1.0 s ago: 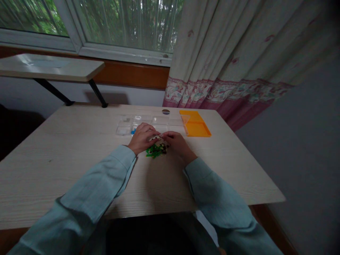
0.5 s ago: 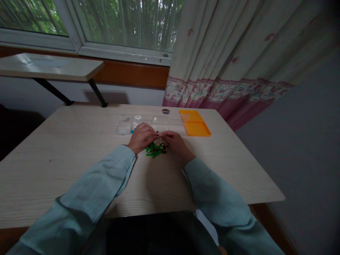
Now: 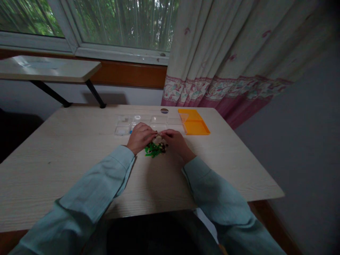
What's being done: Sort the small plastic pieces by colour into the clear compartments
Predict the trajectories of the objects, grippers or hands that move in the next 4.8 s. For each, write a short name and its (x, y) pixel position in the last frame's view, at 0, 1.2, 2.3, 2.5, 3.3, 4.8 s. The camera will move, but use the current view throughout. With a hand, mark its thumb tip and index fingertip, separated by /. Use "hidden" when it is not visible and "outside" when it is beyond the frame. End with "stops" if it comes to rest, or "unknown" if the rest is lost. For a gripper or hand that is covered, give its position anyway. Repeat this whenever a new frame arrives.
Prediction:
small dark brown plastic piece: hidden (166, 144) (160, 134) (161, 133) (157, 132) hidden
left hand: (156, 136)/(157, 133) (152, 130)/(152, 129) (152, 133)/(157, 128) (156, 136)/(159, 130) (156, 135)/(156, 133) (150, 129)/(152, 127)
right hand: (161, 133)/(159, 135) (170, 144)/(168, 145) (161, 134)/(161, 135) (162, 134)/(161, 135) (163, 134)/(161, 135) (168, 141)/(167, 143)

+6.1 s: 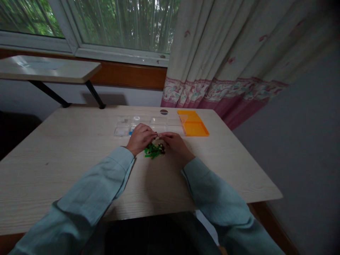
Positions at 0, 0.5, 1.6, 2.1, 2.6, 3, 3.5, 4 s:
small dark brown plastic piece: hidden hidden hidden hidden (164, 146) (165, 145) (164, 140) (159, 138)
left hand: (155, 136)/(158, 134) (151, 130)/(151, 130) (150, 129)/(150, 129) (150, 130)/(150, 129) (149, 129)/(151, 127) (149, 130)/(152, 127) (156, 138)/(159, 134) (158, 139)/(160, 136)
right hand: (160, 136)/(158, 136) (165, 138)/(163, 138) (166, 147)/(164, 146) (168, 145)/(165, 145) (167, 147)/(164, 146) (168, 145)/(166, 146) (168, 139)/(166, 139) (162, 138)/(160, 138)

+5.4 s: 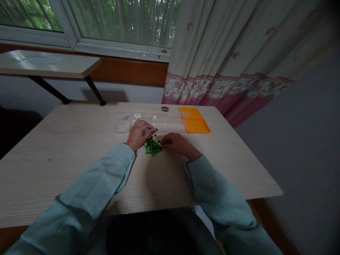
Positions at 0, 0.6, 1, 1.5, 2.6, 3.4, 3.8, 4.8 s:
small dark brown plastic piece: hidden hidden hidden hidden (164, 139) (161, 133) (157, 131) hidden
right hand: (165, 146)/(162, 145) (165, 142)/(161, 141) (167, 138)/(164, 138) (167, 139)/(161, 139) (167, 139)/(165, 140) (162, 134)/(161, 135) (161, 134)/(160, 136) (165, 139)/(162, 139)

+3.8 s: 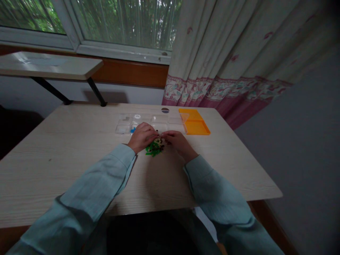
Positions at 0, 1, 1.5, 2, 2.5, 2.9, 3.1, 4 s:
small dark brown plastic piece: hidden hidden hidden (165, 141) (166, 140) (163, 136) (161, 134) hidden
left hand: (158, 137)/(159, 135) (152, 130)/(151, 129) (152, 130)/(151, 129) (152, 130)/(151, 129) (150, 130)/(153, 125) (157, 137)/(161, 132) (158, 137)/(161, 132) (153, 130)/(153, 128)
right hand: (162, 135)/(160, 137) (165, 140)/(163, 140) (166, 142)/(163, 142) (168, 140)/(166, 141) (168, 139)/(166, 140) (165, 135)/(164, 137) (164, 136)/(163, 137) (166, 146)/(163, 145)

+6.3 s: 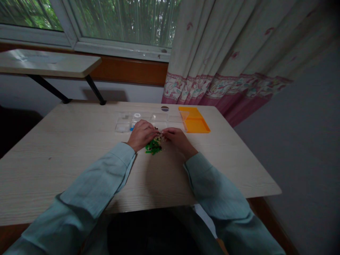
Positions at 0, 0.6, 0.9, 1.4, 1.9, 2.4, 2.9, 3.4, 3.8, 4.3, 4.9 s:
small dark brown plastic piece: hidden hidden hidden (162, 136) (161, 134) (160, 133) (157, 130) hidden hidden hidden hidden
left hand: (158, 135)/(158, 132) (153, 126)/(151, 126) (152, 127)/(151, 125) (151, 127)/(151, 124) (153, 130)/(156, 126) (157, 136)/(160, 132) (157, 135)/(157, 134) (156, 132)/(156, 131) (155, 130)/(155, 129) stops

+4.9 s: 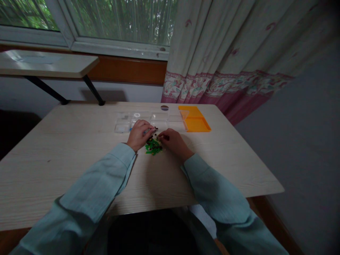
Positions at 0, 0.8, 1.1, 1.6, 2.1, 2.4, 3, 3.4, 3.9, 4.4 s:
small dark brown plastic piece: hidden hidden (158, 137) (162, 131) (162, 130) (161, 131) (157, 129) hidden hidden hidden
left hand: (155, 130)/(154, 130) (155, 130)/(154, 129) (155, 129)/(154, 129) (150, 126)/(149, 126) (151, 128)/(154, 124) (157, 134)/(160, 129) (155, 131)/(155, 129) (153, 128)/(153, 127) stops
right hand: (160, 138)/(158, 138) (161, 137)/(160, 138) (161, 137)/(160, 139) (164, 130)/(163, 132) (164, 131)/(163, 132) (162, 132)/(161, 133) (162, 135)/(160, 136) (163, 148)/(160, 145) (162, 144)/(161, 142) (163, 138)/(164, 137)

